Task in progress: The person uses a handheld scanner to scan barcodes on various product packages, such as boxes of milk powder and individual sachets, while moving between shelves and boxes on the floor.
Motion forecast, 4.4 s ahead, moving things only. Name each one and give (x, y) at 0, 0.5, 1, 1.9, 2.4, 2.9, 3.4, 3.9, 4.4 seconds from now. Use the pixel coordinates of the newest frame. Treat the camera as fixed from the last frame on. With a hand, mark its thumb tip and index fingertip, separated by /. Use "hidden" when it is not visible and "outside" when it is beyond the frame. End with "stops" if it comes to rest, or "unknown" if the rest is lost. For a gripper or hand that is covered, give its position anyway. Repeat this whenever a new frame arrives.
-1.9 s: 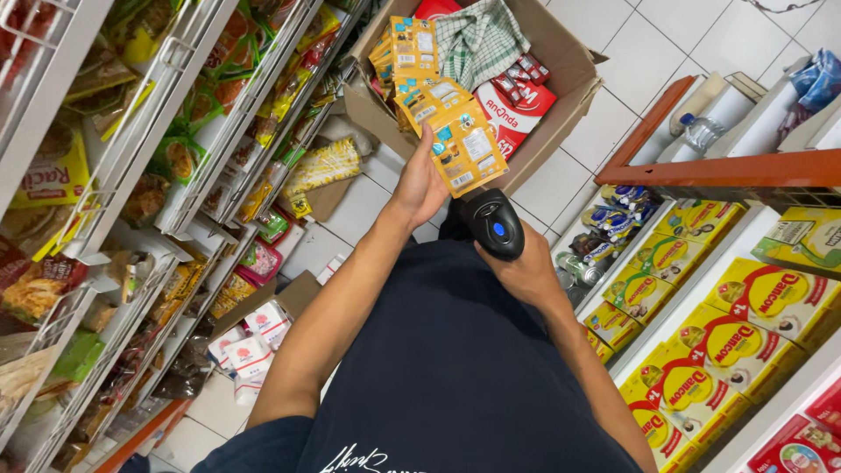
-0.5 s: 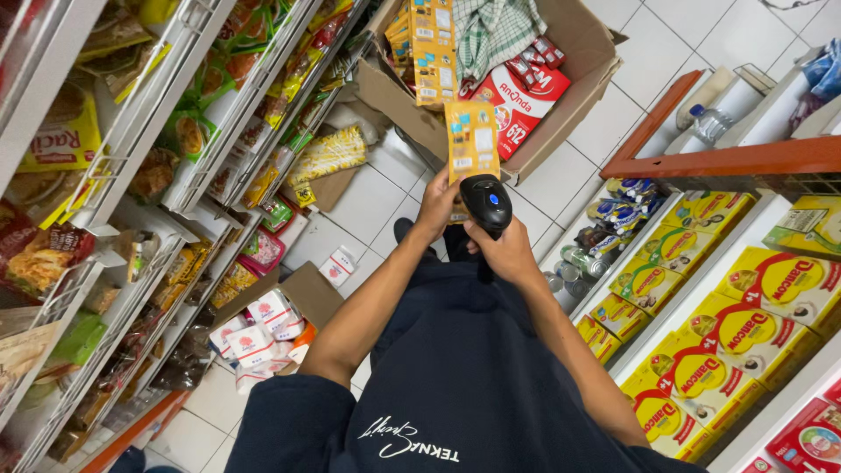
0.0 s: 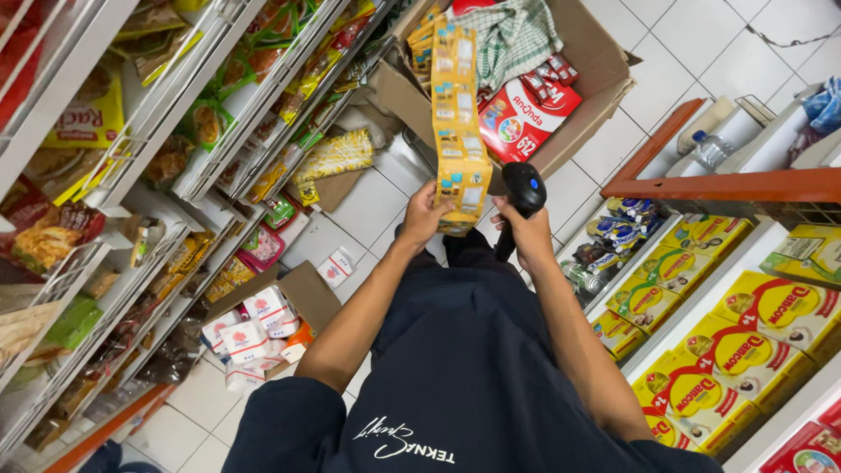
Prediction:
black handheld barcode scanner: (523, 189) (508, 180) (503, 191) (510, 159) (589, 131) (602, 110) (597, 86) (588, 99) (612, 117)
strip of yellow sachets: (460, 155) (459, 161) (451, 149) (450, 172) (521, 70) outside outside (554, 26) (554, 86)
left hand: (455, 202)/(456, 183) (450, 205)/(452, 194) (439, 194)/(431, 187) (426, 177)/(443, 164) (505, 60)/(517, 42) outside (550, 18)/outside (548, 59)/(546, 26) (545, 72)/(540, 57)
right hand: (499, 203)/(500, 200) (481, 198)/(487, 190) (484, 197)/(484, 197) (468, 182)/(484, 161) (557, 142)/(578, 126) (576, 128)/(589, 109) (571, 108)/(576, 90) (567, 123)/(567, 111) (591, 134)/(589, 122)

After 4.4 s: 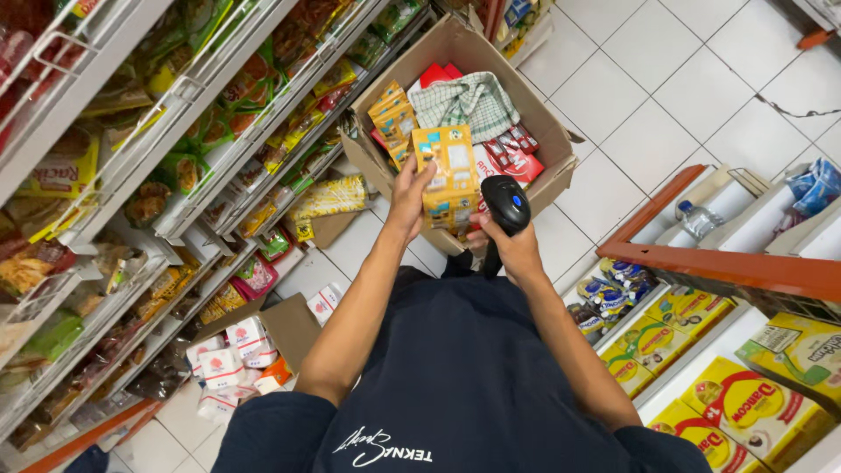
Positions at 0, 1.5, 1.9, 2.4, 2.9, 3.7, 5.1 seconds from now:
black handheld barcode scanner: (505, 205) (481, 172) (461, 185) (445, 219) (449, 209) (450, 211) (500, 203)
strip of yellow sachets: (447, 175) (422, 170) (397, 161) (389, 140) (409, 157) (417, 160) (455, 229)
left hand: (434, 164)/(436, 148) (403, 168)/(392, 134) (393, 168)/(369, 139) (385, 150)/(355, 122) (416, 178)/(402, 150) (420, 173)/(407, 153) (430, 219)/(443, 206)
right hand: (483, 219)/(486, 206) (444, 201)/(458, 165) (441, 205)/(452, 184) (433, 246)/(441, 238) (436, 237)/(441, 231) (437, 236)/(441, 228) (469, 233)/(472, 204)

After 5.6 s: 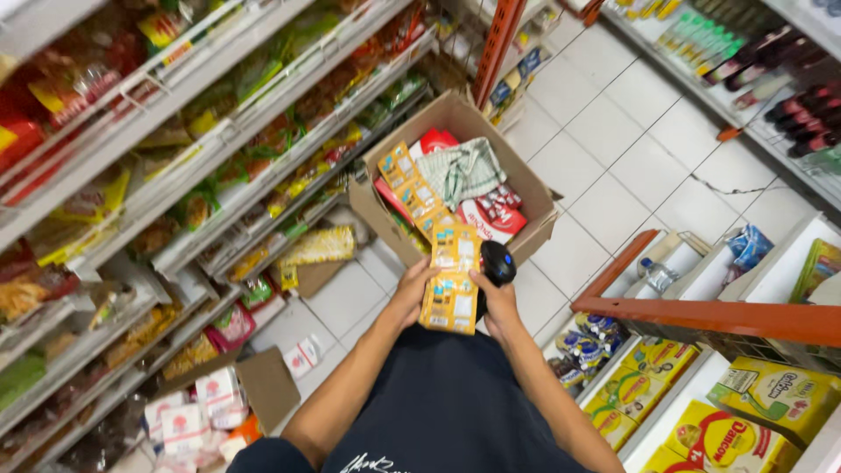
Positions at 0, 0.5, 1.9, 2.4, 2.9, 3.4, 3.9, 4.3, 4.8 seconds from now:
black handheld barcode scanner: (497, 263) (491, 241) (438, 311) (442, 310) (452, 285) (446, 281) (471, 287) (498, 274) (493, 282)
strip of yellow sachets: (452, 273) (444, 253) (444, 226) (446, 228) (446, 228) (445, 221) (438, 234) (454, 269) (447, 278)
left hand: (440, 267)/(449, 254) (445, 254)/(445, 237) (441, 228)/(438, 211) (444, 236)/(438, 212) (446, 246)/(437, 212) (446, 246)/(438, 213) (437, 238)/(437, 220) (438, 268)/(448, 258) (417, 255)/(434, 254)
right hand: (471, 274)/(478, 260) (463, 257)/(473, 243) (418, 325)/(424, 327) (423, 324)/(428, 327) (429, 298)/(432, 300) (424, 294)/(429, 294) (450, 294)/(453, 290) (497, 278)/(471, 271) (461, 292)/(470, 275)

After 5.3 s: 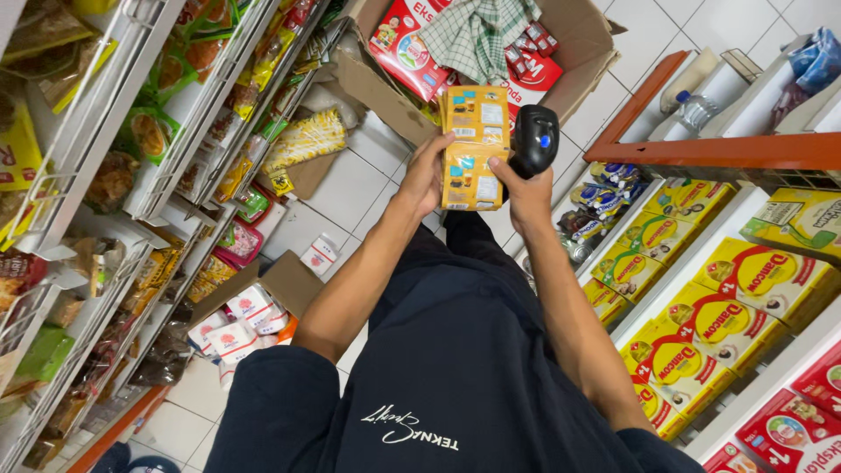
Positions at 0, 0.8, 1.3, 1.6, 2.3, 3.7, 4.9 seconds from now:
black handheld barcode scanner: (534, 139) (473, 199) (451, 225) (449, 225) (456, 208) (452, 166) (380, 269)
strip of yellow sachets: (474, 147) (415, 119) (419, 117) (420, 124) (433, 143) (403, 205) (281, 305)
left hand: (451, 135)/(466, 124) (413, 123)/(408, 101) (416, 131)/(402, 103) (418, 141)/(401, 111) (435, 183)/(414, 143) (405, 249)/(399, 238) (304, 312)/(283, 315)
right hand: (492, 163)/(508, 141) (457, 224)/(468, 206) (439, 252)/(446, 238) (437, 251)/(443, 242) (438, 232)/(443, 228) (456, 174)/(435, 181) (392, 295)/(384, 275)

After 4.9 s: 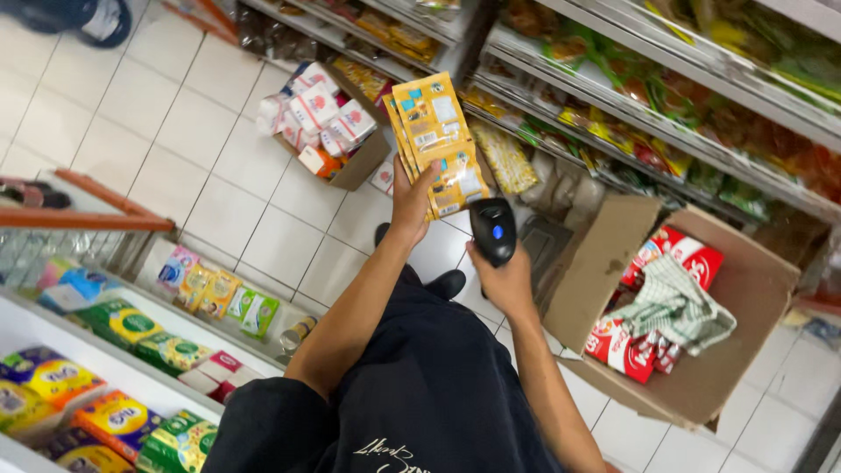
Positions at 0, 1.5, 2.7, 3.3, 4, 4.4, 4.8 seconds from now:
black handheld barcode scanner: (493, 230) (348, 71) outside outside hidden hidden hidden
strip of yellow sachets: (438, 142) (286, 46) outside outside hidden hidden hidden
left hand: (437, 165)/(421, 143) (296, 79)/(270, 51) outside outside unknown
right hand: (470, 244)/(485, 235) (325, 96)/(332, 92) outside outside unknown

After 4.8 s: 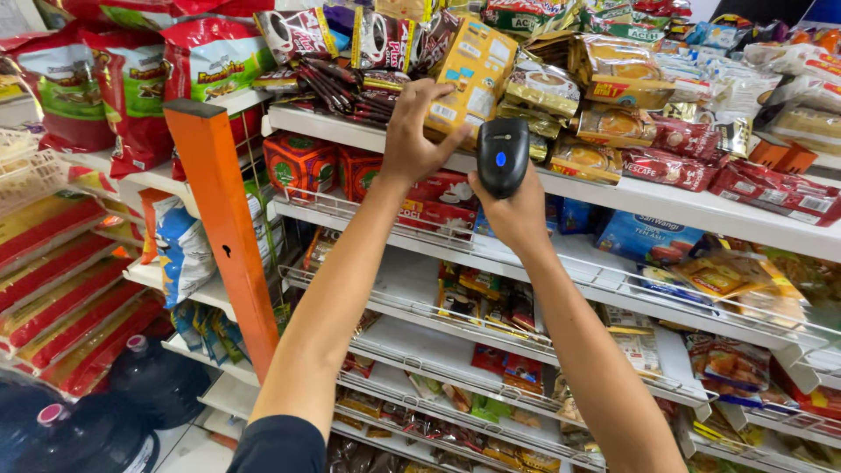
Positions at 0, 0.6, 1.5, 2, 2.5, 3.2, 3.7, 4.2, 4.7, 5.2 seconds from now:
black handheld barcode scanner: (502, 156) (499, 166) (483, 174) (477, 175) (473, 192) (476, 423) outside outside outside outside
strip of yellow sachets: (470, 81) (488, 77) (463, 89) (462, 93) (442, 129) hidden hidden hidden hidden hidden
left hand: (464, 119)/(444, 89) (472, 121)/(457, 93) (466, 150)/(463, 120) (461, 150)/(466, 116) (433, 189)/(416, 161) (415, 445)/(410, 433) outside outside outside outside
right hand: (473, 175)/(494, 155) (468, 181)/(491, 159) (450, 187)/(474, 170) (445, 186)/(470, 168) (440, 204)/(461, 192) (438, 420)/(451, 398) outside outside outside outside

